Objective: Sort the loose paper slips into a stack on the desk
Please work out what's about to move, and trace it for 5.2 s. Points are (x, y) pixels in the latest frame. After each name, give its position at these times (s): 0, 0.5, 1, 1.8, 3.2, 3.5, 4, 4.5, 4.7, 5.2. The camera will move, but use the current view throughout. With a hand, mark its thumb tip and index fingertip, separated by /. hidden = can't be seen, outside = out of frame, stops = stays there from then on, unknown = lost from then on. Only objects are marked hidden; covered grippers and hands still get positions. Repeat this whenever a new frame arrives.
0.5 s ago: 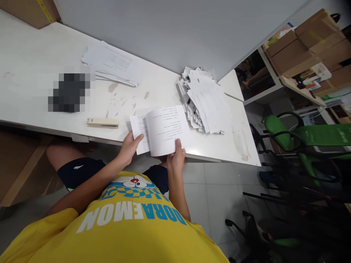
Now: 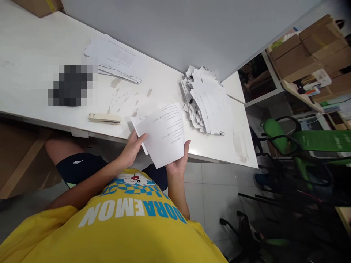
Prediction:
printed text paper slips: (152, 134) (157, 136) (149, 134) (150, 134) (148, 130) (148, 129) (150, 129) (153, 129) (156, 130) (156, 127)
single printed paper slip: (166, 134) (179, 136) (233, 128) (210, 96) hidden (227, 144) (217, 156) (214, 146) (216, 150) (216, 152)
thick bundle of loose paper slips: hidden hidden hidden (214, 105) hidden (235, 151) (221, 165) (217, 153) stops
left hand: (148, 132)/(147, 126) (145, 132)/(143, 131) (131, 131)/(133, 130) (136, 135)/(135, 131) (133, 134)/(120, 120) (134, 135)/(119, 120) (134, 135)/(123, 121) (137, 132)/(130, 120) (139, 129)/(139, 119) (139, 124)/(134, 109)
right hand: (189, 138)/(172, 132) (198, 143)/(184, 135) (233, 135)/(230, 139) (200, 105)/(205, 102) unknown

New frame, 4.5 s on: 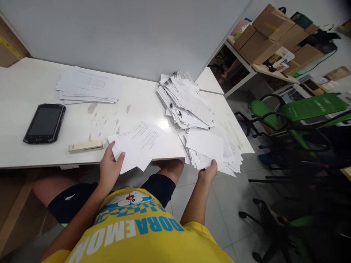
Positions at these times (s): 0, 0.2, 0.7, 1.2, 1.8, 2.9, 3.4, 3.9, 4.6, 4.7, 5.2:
printed text paper slips: (137, 146) (140, 146) (140, 143) (150, 138) (148, 139) (90, 87) stops
single printed paper slip: (205, 144) (208, 148) (209, 150) (210, 152) (210, 152) hidden hidden hidden hidden hidden hidden
blank white paper slips: hidden hidden hidden hidden hidden (207, 144) (195, 147) (187, 142) (150, 137) (153, 143) (141, 142)
left hand: (123, 152)/(115, 142) (125, 149)/(123, 139) (124, 144)/(116, 131) (123, 150)/(112, 132) (125, 149)/(114, 135) (130, 93)/(124, 75) (193, 143)/(192, 141) (176, 134)/(177, 133) (134, 134)/(133, 133) (131, 137)/(129, 132) (121, 145)/(118, 137)
right hand: (213, 159)/(214, 158) (216, 162)/(212, 158) (226, 177)/(220, 170) (175, 149)/(185, 136) (171, 140)/(175, 137) (202, 156)/(201, 150) (197, 162)/(192, 153) (190, 159)/(192, 151) (189, 151)/(191, 142) (173, 146)/(180, 135) (160, 145)/(159, 138)

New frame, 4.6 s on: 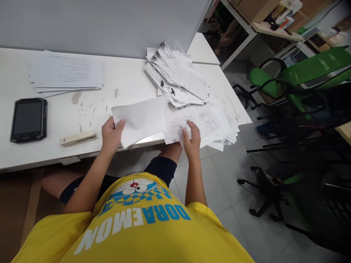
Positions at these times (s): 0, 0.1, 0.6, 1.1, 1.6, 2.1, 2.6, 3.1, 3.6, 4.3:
blank white paper slips: (140, 121) (144, 126) (135, 126) (137, 125) (136, 137) (130, 142) (136, 134) (113, 96) (69, 82) (69, 82)
left hand: (123, 120)/(123, 119) (120, 123)/(118, 118) (112, 133)/(108, 126) (110, 132)/(109, 128) (88, 138)/(90, 128) (90, 140)/(92, 128) (92, 141)/(87, 126) (90, 108)/(69, 92) (76, 87)/(33, 56) (145, 103)/(153, 95)
right hand: (183, 130)/(185, 120) (166, 127)/(173, 114) (152, 128)/(151, 121) (156, 128)/(155, 123) (152, 138)/(152, 135) (144, 141)/(144, 138) (154, 132)/(153, 131) (151, 101)/(150, 96) (169, 73)/(174, 73) (174, 81)/(173, 82)

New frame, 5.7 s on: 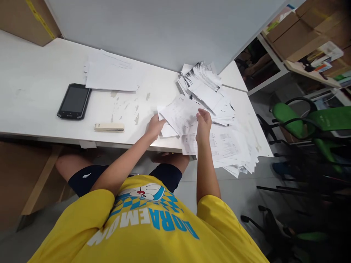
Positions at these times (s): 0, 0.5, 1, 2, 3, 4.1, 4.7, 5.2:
printed form slips with red stamp: (178, 115) (173, 118) (176, 115) (151, 143) (176, 123) (116, 67) (121, 70) (121, 70)
paper slips with printed tables: (211, 144) (211, 144) (211, 144) (211, 144) (211, 144) (211, 144) (201, 140) (200, 139)
left hand: (167, 119)/(166, 116) (161, 107)/(163, 109) (154, 125)/(153, 111) (113, 137)/(118, 128) (122, 140)/(122, 133) (116, 139)/(115, 133) (115, 134)/(111, 126) (115, 132)/(110, 125)
right hand: (199, 113)/(199, 107) (184, 120)/(183, 120) (191, 109)/(202, 95) (166, 142)/(166, 140) (185, 126)/(187, 125) (120, 90)/(123, 79) (211, 147)/(222, 149) (216, 143)/(231, 143)

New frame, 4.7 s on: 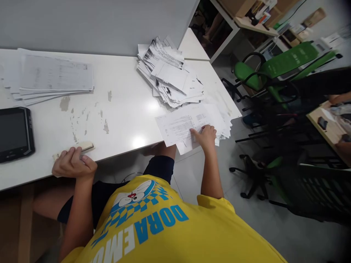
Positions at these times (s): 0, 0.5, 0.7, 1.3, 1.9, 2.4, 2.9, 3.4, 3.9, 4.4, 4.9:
paper slips with printed tables: (180, 126) (179, 126) (181, 124) (172, 129) (139, 132) (131, 135) (131, 142) (135, 140) (136, 141) (134, 141) (133, 143)
left hand: (88, 156)/(79, 149) (86, 154)/(77, 148) (85, 153)/(76, 148) (114, 172)/(114, 169) (133, 154)/(139, 153) (129, 156)/(133, 158) (127, 165)/(128, 164) (123, 163)/(122, 166) (121, 162)/(121, 166) (120, 164)/(121, 165) (117, 165)/(119, 159)
right hand: (191, 130)/(200, 128) (194, 125)/(206, 120) (195, 125)/(205, 120) (192, 129)/(192, 125) (168, 147)/(171, 135) (165, 148)/(161, 142) (152, 150)/(150, 140) (153, 153)/(151, 141) (155, 155)/(151, 145) (160, 155)/(152, 154) (158, 154)/(149, 153)

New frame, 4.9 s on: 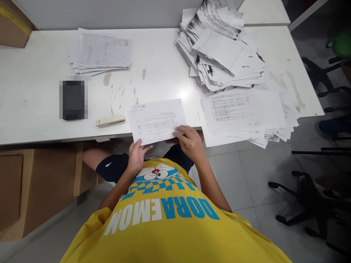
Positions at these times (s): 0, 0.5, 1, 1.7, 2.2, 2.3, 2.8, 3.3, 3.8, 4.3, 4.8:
paper slips with printed tables: (157, 121) (159, 120) (157, 120) (158, 129) (156, 128) (156, 128) (157, 127) (159, 129) (168, 111) (167, 117) (169, 113)
left hand: (141, 138)/(143, 134) (144, 138)/(145, 141) (142, 136)/(144, 140) (142, 142)/(144, 142) (141, 142)/(142, 142) (141, 142)/(142, 142) (141, 142)/(143, 142) (143, 143)/(144, 149) (137, 122)/(139, 116) (134, 118)/(137, 112) (133, 116)/(137, 111)
right hand: (181, 137)/(172, 134) (176, 138)/(174, 130) (179, 134)/(177, 126) (181, 137)/(182, 133) (179, 136)/(180, 131) (179, 136)/(180, 131) (180, 135)/(180, 131) (182, 137)/(182, 132) (185, 119)/(187, 119) (184, 118)/(185, 117) (185, 118)/(186, 117)

